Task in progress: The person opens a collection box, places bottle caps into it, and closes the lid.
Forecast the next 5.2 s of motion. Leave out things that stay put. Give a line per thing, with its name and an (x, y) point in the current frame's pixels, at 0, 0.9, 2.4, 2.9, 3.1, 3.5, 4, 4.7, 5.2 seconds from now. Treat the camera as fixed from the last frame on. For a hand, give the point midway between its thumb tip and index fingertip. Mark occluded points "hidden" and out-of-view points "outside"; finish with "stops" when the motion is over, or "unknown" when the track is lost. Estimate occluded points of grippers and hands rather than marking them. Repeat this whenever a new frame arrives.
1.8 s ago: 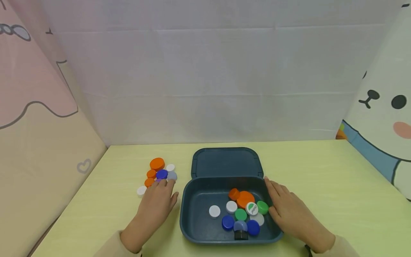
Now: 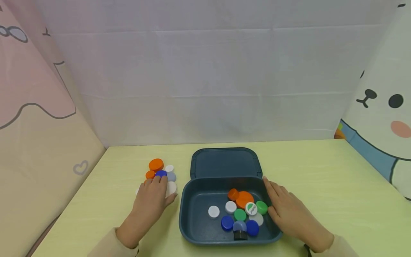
large white bottle cap: (171, 188) (208, 193) (212, 200) stops
left hand: (170, 191) (207, 196) (211, 202) (207, 196) (201, 191) (183, 184) (156, 184) (139, 194) (140, 196)

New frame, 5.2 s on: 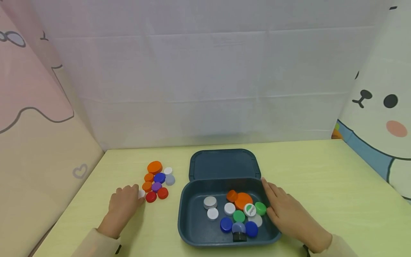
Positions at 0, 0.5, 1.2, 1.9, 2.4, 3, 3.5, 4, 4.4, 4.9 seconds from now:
small white bottle cap: (141, 193) (141, 191) (168, 183) (208, 192) (219, 207) (221, 209) stops
left hand: (139, 198) (140, 195) (166, 185) (207, 196) (217, 211) (220, 212) (216, 211) (198, 193) (170, 189) (153, 194)

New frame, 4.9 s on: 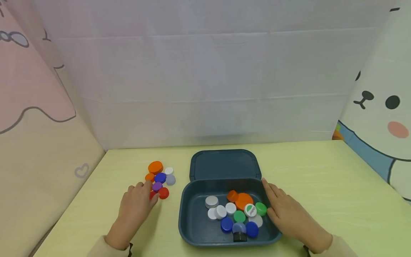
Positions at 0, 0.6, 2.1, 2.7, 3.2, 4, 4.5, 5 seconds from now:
dark red bottle cap: (152, 195) (153, 196) (154, 193) (173, 190) (197, 202) (207, 220) stops
left hand: (154, 194) (153, 198) (153, 197) (172, 193) (199, 205) (207, 221) (206, 219) (197, 202)

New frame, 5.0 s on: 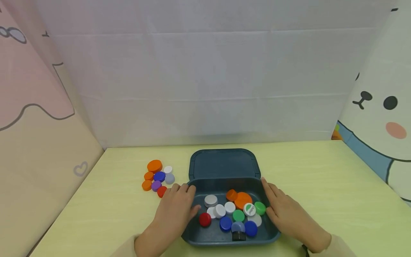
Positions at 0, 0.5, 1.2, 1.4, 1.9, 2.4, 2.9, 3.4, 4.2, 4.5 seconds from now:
red bottle cap: (162, 191) (162, 191) (163, 191) (163, 191) (163, 191) (162, 191) (165, 188) (178, 186) (203, 199) (204, 203)
left hand: (196, 201) (175, 192) (160, 192) (160, 193) (160, 194) (161, 193) (163, 190) (177, 190) (202, 202) (204, 205)

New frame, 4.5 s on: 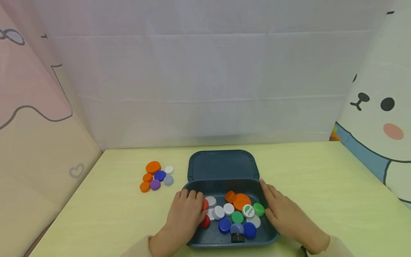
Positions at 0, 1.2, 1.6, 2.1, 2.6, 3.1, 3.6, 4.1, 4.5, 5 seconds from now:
red bottle cap: (203, 204) hidden (195, 208) stops
small orange bottle cap: (145, 187) (145, 187) (145, 187) (146, 186) (146, 185) (146, 185) (147, 186) (146, 185) (152, 182) (176, 183)
left hand: (202, 207) (199, 203) (187, 192) (165, 183) (149, 184) (143, 189) (144, 191) (144, 190) (150, 186) (173, 188)

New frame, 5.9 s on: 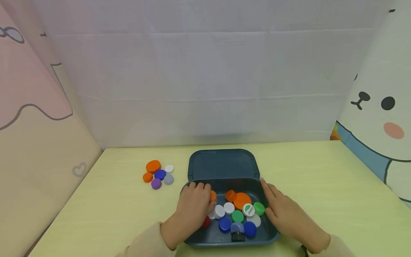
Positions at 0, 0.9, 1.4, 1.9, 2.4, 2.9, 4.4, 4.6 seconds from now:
small orange bottle cap: (211, 196) (223, 194) stops
left hand: (210, 199) (216, 202) (210, 197) (193, 185) (169, 180) (158, 182) (156, 185) (159, 183)

